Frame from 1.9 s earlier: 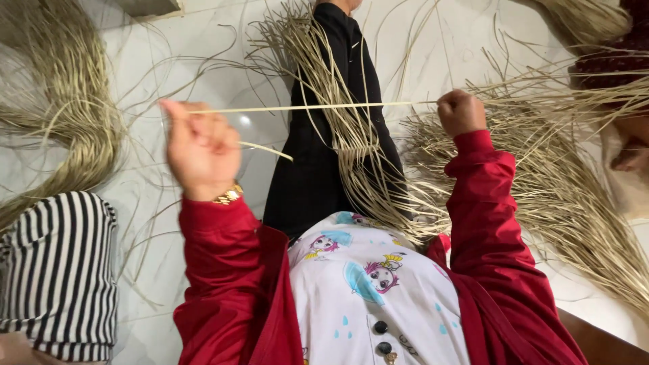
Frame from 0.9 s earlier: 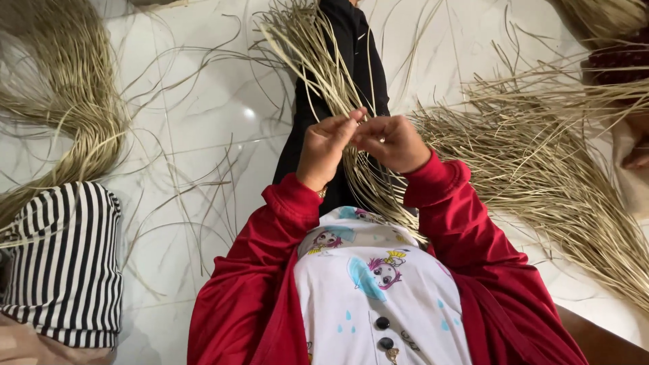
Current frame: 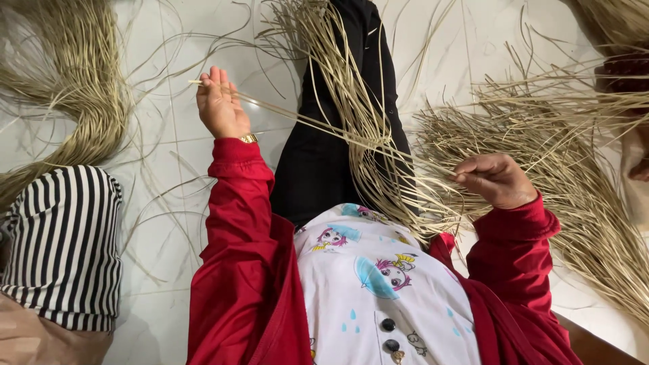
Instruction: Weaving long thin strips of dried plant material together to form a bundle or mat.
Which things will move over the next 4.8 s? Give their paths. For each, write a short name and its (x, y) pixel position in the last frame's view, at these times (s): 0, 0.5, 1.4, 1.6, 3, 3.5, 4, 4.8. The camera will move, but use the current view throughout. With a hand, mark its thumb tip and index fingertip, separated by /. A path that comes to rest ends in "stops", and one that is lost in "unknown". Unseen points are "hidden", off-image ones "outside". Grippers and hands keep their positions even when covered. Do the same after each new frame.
single long dried strip: (330, 131) (341, 132) (360, 135) (361, 137) (362, 135) (357, 138) (354, 154) (347, 160)
left hand: (204, 80)/(208, 72) (354, 137)/(364, 137) (348, 136)/(351, 134) (349, 139)/(350, 137) (353, 140)/(353, 139) (354, 140)/(356, 139) (355, 141)/(355, 141) (357, 146)/(356, 147)
right hand: (460, 181)/(455, 180) outside/(617, 26) (371, 137)/(374, 136) (373, 133)/(375, 134) (371, 126)/(372, 125) (361, 141)/(358, 148) (361, 158)/(360, 157) (360, 132)/(361, 136)

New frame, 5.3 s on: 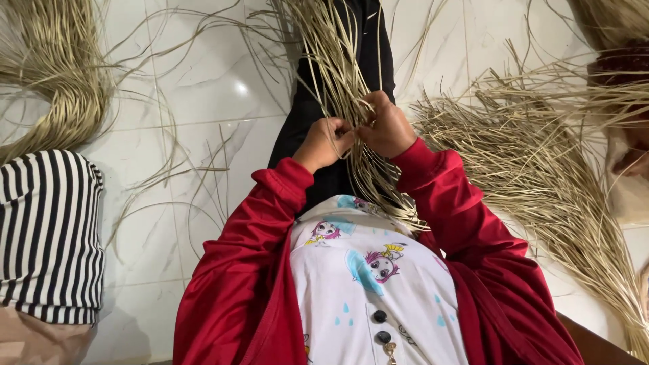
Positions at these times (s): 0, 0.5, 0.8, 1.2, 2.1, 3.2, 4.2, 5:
partly woven bundle of dried strips: (358, 130) (359, 130) (361, 131) (361, 131) (364, 139) (363, 127) (365, 131) (365, 142)
right hand: (359, 131)/(363, 104) (365, 122)/(371, 108) (367, 127)/(362, 132) (365, 123)/(362, 125) (363, 155)/(359, 158) (369, 131)/(365, 128) (370, 133)/(367, 140) (372, 163)/(370, 160)

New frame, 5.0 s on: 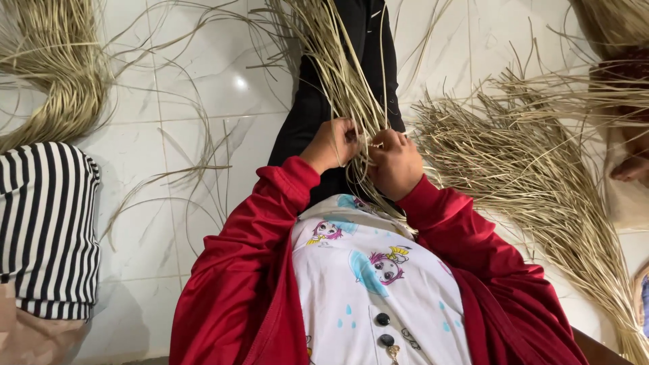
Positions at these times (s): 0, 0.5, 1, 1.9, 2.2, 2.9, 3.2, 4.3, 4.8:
partly woven bundle of dried strips: (367, 140) (370, 137) (368, 129) (366, 127) (366, 126) (367, 125) (367, 125) (371, 130) (371, 131)
left hand: (361, 143)/(359, 140) (362, 139)/(356, 138) (360, 145)/(353, 145) (365, 145)/(355, 125) (367, 146)/(359, 137) (367, 144)/(360, 133) (361, 137)/(352, 126) (361, 139)/(349, 132) (361, 149)/(358, 137)
right hand: (373, 160)/(371, 158) (374, 146)/(371, 162) (371, 137)/(383, 136) (376, 138)/(376, 140) (371, 132)/(379, 135) (372, 135)/(382, 134) (372, 137)/(380, 136) (376, 141)/(375, 150) (376, 139)/(382, 139)

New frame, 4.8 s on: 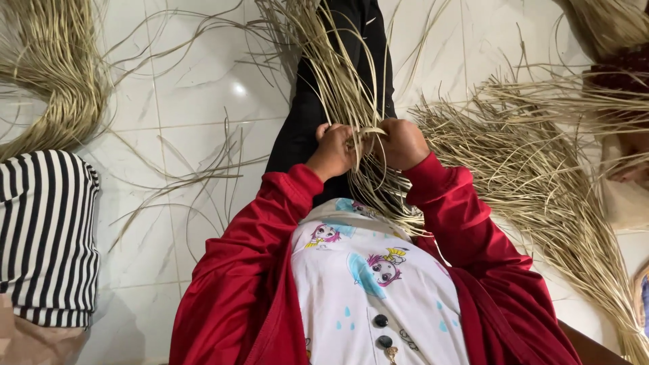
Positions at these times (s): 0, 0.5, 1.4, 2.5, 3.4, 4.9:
partly woven bundle of dried strips: (368, 132) (368, 134) (371, 143) (372, 151) (375, 138) (370, 146)
left hand: (359, 150)/(355, 138) (359, 147)/(357, 140) (364, 145)/(361, 137) (344, 122)/(354, 125) (370, 152)/(368, 141) (366, 149)/(362, 138)
right hand: (373, 139)/(379, 140) (370, 143)/(376, 139) (373, 154)/(371, 163) (377, 170)/(378, 164) (394, 138)/(390, 134) (374, 158)/(382, 156)

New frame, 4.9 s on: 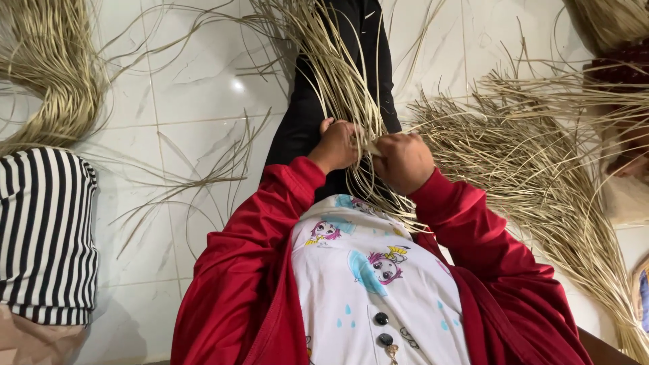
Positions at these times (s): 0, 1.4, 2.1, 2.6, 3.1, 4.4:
partly woven bundle of dried strips: (369, 146) (374, 132) (373, 130) (374, 132) (373, 149) (376, 149)
left hand: (365, 149)/(362, 137) (368, 146)/(364, 146) (361, 122)/(343, 117) (369, 146)/(368, 142) (368, 150)/(370, 137) (375, 153)/(374, 143)
right hand: (373, 158)/(381, 156) (378, 141)/(380, 134) (380, 137)/(386, 132) (383, 137)/(386, 135) (382, 165)/(379, 158) (383, 165)/(387, 162)

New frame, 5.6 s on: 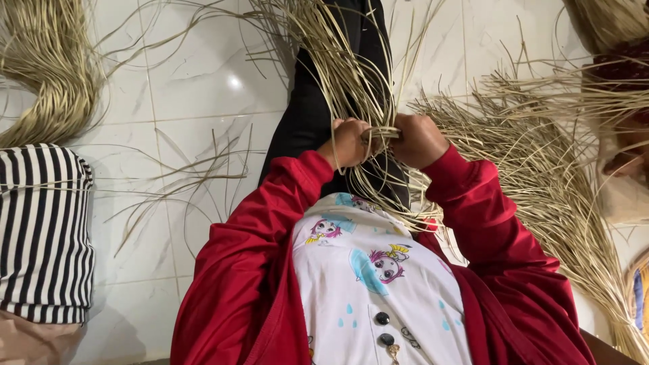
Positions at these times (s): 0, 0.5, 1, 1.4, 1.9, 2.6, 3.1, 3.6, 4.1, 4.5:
partly woven bundle of dried strips: (380, 133) (386, 142) (386, 135) (381, 133) (379, 124) (369, 122) (363, 133) (368, 131) (360, 132) (360, 132)
left hand: (381, 144)/(370, 152) (377, 145)/(378, 139) (377, 127)/(380, 125) (377, 133)/(375, 120) (381, 125)/(378, 121) (355, 100)/(365, 91) (320, 35)/(316, 53) (354, 124)/(351, 129) (302, 95)/(318, 109) (296, 94)/(314, 107)
right hand: (389, 142)/(393, 136) (388, 165)/(399, 166) (396, 145)/(396, 141) (370, 157)/(375, 159) (338, 155)/(379, 115) (383, 218)/(394, 220) (424, 257)/(427, 259) (484, 144)/(489, 146) (416, 118)/(412, 113) (410, 115)/(405, 110)

